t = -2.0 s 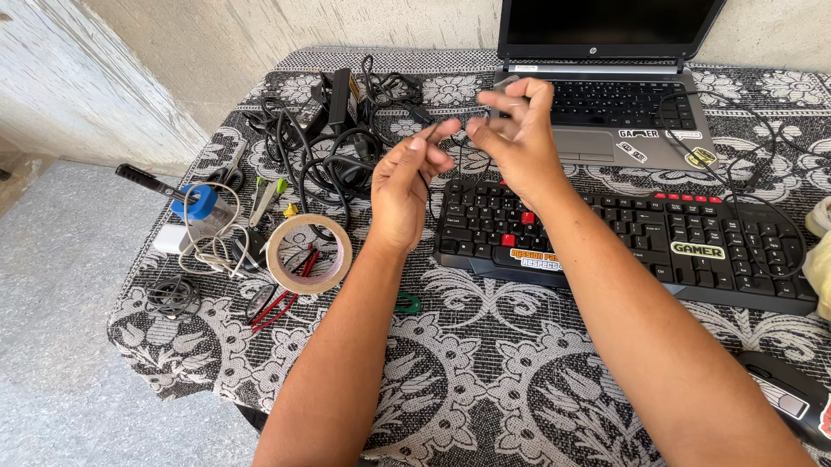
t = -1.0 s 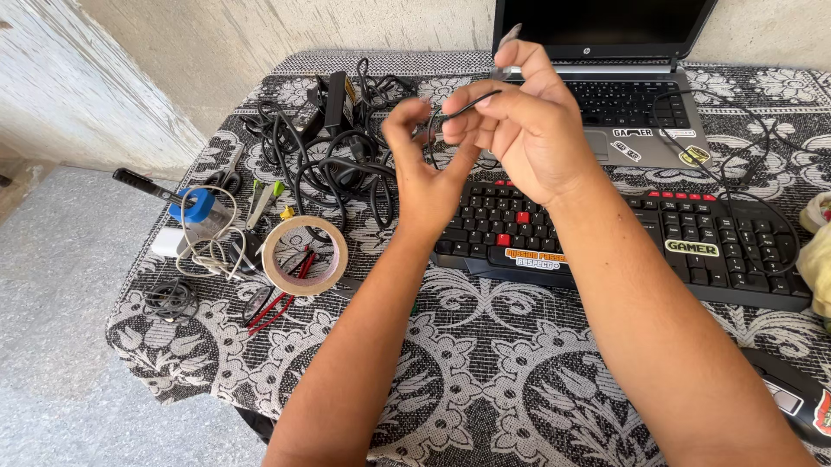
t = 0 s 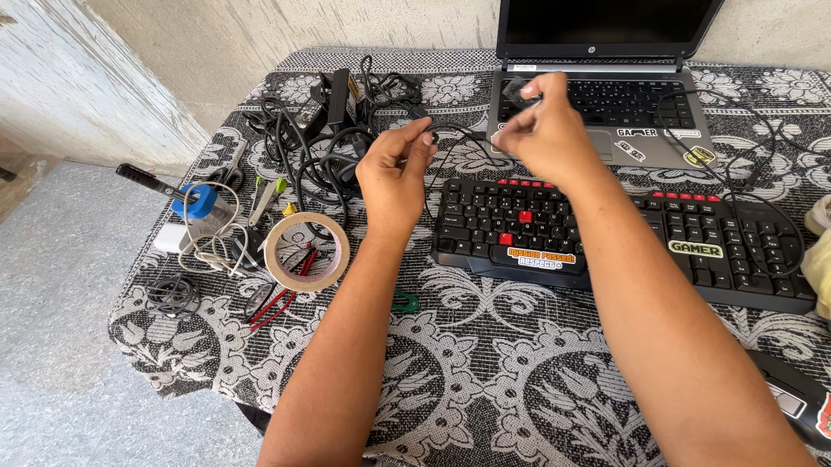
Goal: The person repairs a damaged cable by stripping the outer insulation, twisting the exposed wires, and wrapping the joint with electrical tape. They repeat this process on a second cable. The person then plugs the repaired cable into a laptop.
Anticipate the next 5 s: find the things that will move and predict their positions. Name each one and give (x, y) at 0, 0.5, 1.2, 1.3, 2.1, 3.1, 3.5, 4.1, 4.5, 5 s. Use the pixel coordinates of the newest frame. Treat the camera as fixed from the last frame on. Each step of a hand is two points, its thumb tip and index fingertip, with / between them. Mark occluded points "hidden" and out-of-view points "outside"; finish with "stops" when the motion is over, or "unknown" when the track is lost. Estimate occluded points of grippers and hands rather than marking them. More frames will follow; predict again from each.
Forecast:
thin black cable: (457, 132) (439, 129) (442, 126) (439, 125) (432, 141) (427, 159) (436, 167) (447, 168) (441, 178) (440, 165)
left hand: (428, 136)/(428, 122) (426, 134)/(420, 117) (412, 135)/(417, 118) (414, 132)/(416, 115) (420, 157)/(425, 128) (407, 145)/(399, 144) (431, 176)/(437, 154) (450, 174)/(447, 171) (432, 168)/(432, 160) (426, 162)/(385, 125)
right hand: (505, 140)/(533, 97) (462, 123)/(474, 105) (482, 97)/(495, 89) (472, 109)/(486, 100) (435, 140)/(452, 140) (434, 169)/(461, 147) (437, 170)/(466, 149) (447, 176)/(467, 151) (444, 156)/(463, 154) (449, 154)/(471, 146)

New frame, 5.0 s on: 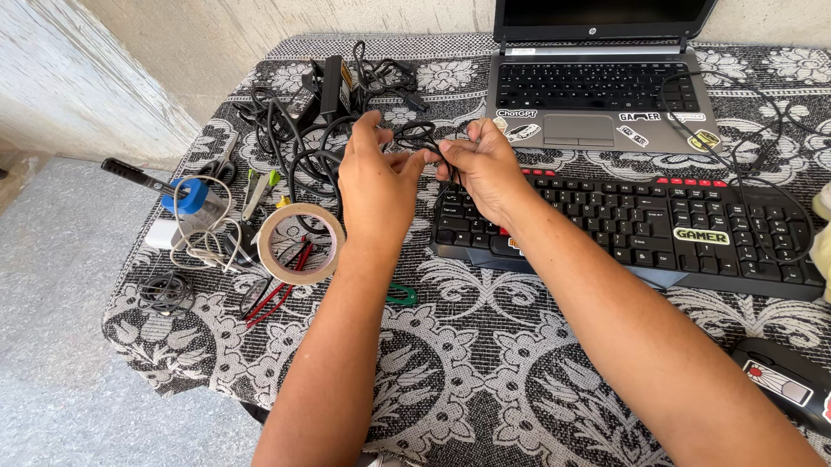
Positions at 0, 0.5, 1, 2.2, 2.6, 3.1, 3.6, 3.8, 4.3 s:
thin black cable: (435, 154) (431, 145) (436, 144) (428, 143) (426, 140) (437, 133) (437, 136) stops
left hand: (420, 152)/(377, 114) (429, 148)/(428, 153) (440, 159)/(435, 143) (431, 155)/(436, 143) (428, 149)/(430, 143) (431, 147)/(437, 134) (433, 147)/(437, 138) (435, 148)/(432, 144) (433, 149)/(435, 144)
right hand: (445, 143)/(467, 134) (442, 142)/(470, 133) (447, 145)/(482, 136) (443, 147)/(474, 140) (443, 148)/(468, 137) (464, 142)/(449, 138) (473, 138)/(469, 109) (462, 133)/(471, 93) (442, 142)/(464, 99)

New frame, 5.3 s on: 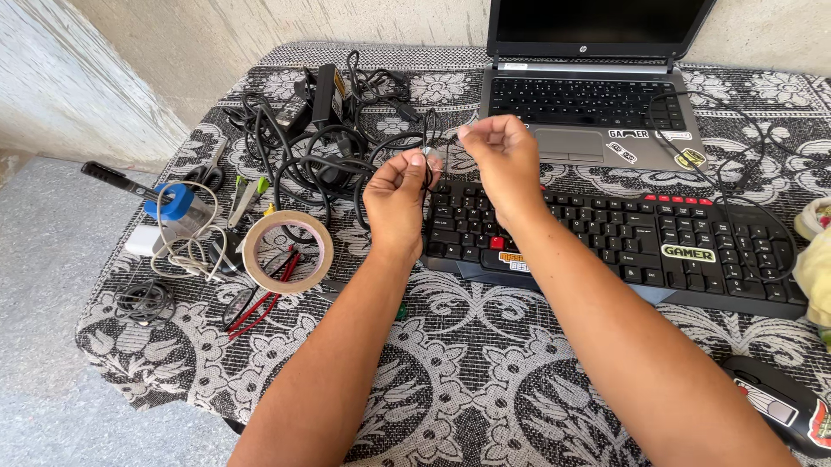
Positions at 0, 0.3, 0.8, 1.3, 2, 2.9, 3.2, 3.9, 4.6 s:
thin black cable: (428, 148) (431, 147) (438, 148) (433, 155) (438, 165) (440, 161) (437, 167) (427, 160) (442, 153)
left hand: (418, 157)/(427, 153) (419, 157)/(425, 154) (428, 158)/(435, 154) (429, 160)/(429, 156) (425, 159)/(434, 155) (435, 163)/(437, 157) (430, 160)/(425, 148) (424, 162)/(422, 166) (441, 171)/(439, 164)
right hand: (460, 128)/(470, 130) (450, 144)/(450, 171) (442, 156)/(435, 158) (442, 157)/(433, 158) (448, 152)/(444, 159) (446, 157)/(440, 160) (445, 159)/(441, 159) (439, 161)/(429, 164) (443, 159)/(460, 159)

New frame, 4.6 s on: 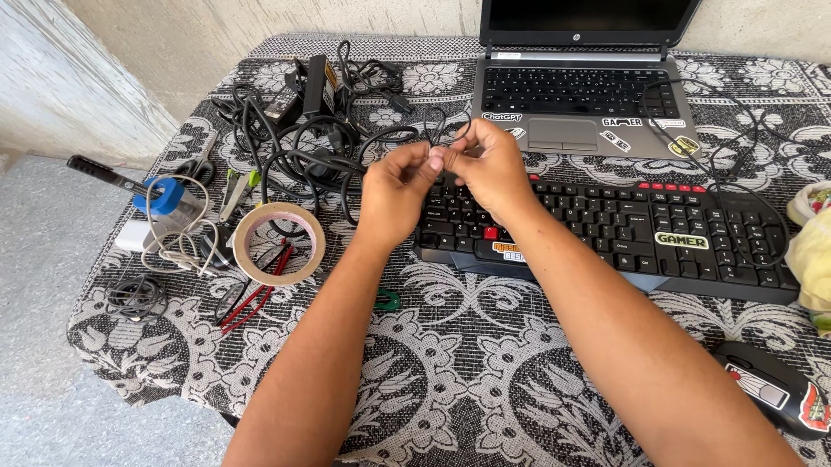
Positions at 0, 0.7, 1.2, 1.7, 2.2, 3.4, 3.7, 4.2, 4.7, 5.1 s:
thin black cable: (436, 143) (428, 156) (441, 152) (443, 153) (440, 152) (453, 152) stops
left hand: (435, 161)/(434, 154) (416, 144)/(414, 135) (423, 163)/(426, 156) (428, 170)/(421, 164) (410, 177)/(417, 161) (501, 215)/(471, 163) (503, 203)/(495, 161) (520, 210)/(520, 170) (543, 205)/(549, 175) (641, 191)/(677, 164)
right hand: (437, 149)/(455, 149) (441, 205)/(464, 167) (442, 222)/(457, 188) (445, 214)/(461, 175) (444, 199)/(461, 169) (496, 165)/(513, 135) (575, 168)/(598, 131) (701, 205)/(733, 173) (733, 192)/(738, 170) (764, 171)/(733, 159)

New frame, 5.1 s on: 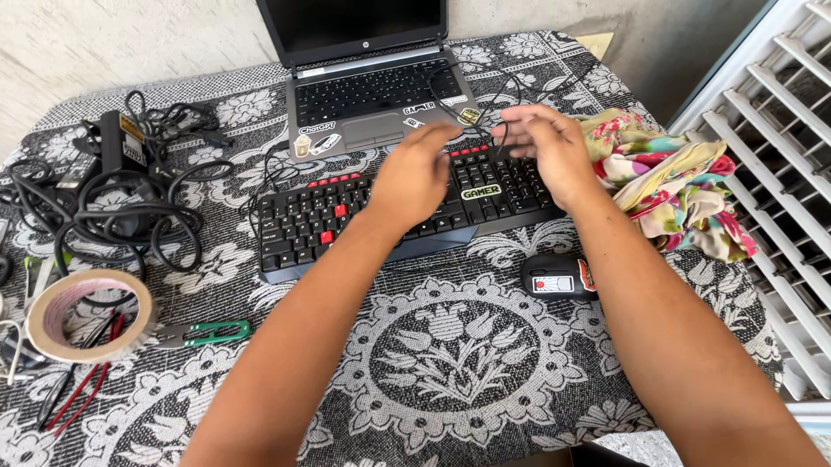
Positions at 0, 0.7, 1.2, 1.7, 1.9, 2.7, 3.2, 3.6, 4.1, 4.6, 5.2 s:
black cable with USB plug: (491, 110) (504, 91) (487, 90) (484, 92) (488, 97) (421, 94) (366, 87) (363, 90) (358, 62) (397, 102) (452, 123)
left hand: (441, 162)/(458, 132) (475, 115)/(468, 116) (441, 125)/(448, 118) (437, 107)/(450, 109) (450, 110)/(447, 91) (389, 78)/(381, 66) (454, 70)/(458, 79) (439, 61)/(460, 78) (462, 71)/(456, 29) outside (435, 122)/(411, 122)
right hand: (529, 122)/(507, 118) (522, 104)/(535, 79) (496, 130)/(519, 90) (508, 120)/(501, 108) (518, 86)/(506, 62) (484, 98)/(466, 83) (480, 63)/(467, 42) (472, 77)/(466, 65) (490, 50)/(487, 34) (446, 169)/(452, 143) (521, 150)/(519, 134)

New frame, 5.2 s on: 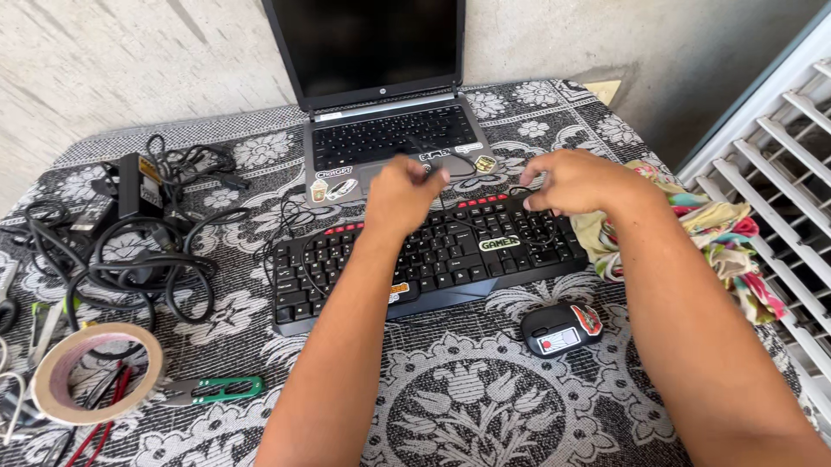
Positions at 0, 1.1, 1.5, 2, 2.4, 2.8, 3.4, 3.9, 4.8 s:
black cable with USB plug: (461, 175) (417, 152) (435, 166) (435, 159) (460, 81) (484, 74) (449, 47) (352, 153) (294, 178)
left hand: (445, 179)/(421, 176) (372, 118)/(363, 114) (402, 127)/(395, 124) (427, 115)/(427, 110) (214, 82)/(251, 70) (397, 110)/(355, 93) (291, 145)/(293, 138) (126, 190)/(128, 178) (264, 188)/(245, 157)
right hand: (531, 207)/(528, 189) (527, 213)/(522, 198) (527, 200)/(524, 189) (456, 194)/(444, 180) (530, 110)/(518, 101) (551, 90)/(540, 77) (533, 103)/(544, 83) (463, 157)/(459, 144) (364, 192)/(358, 185)

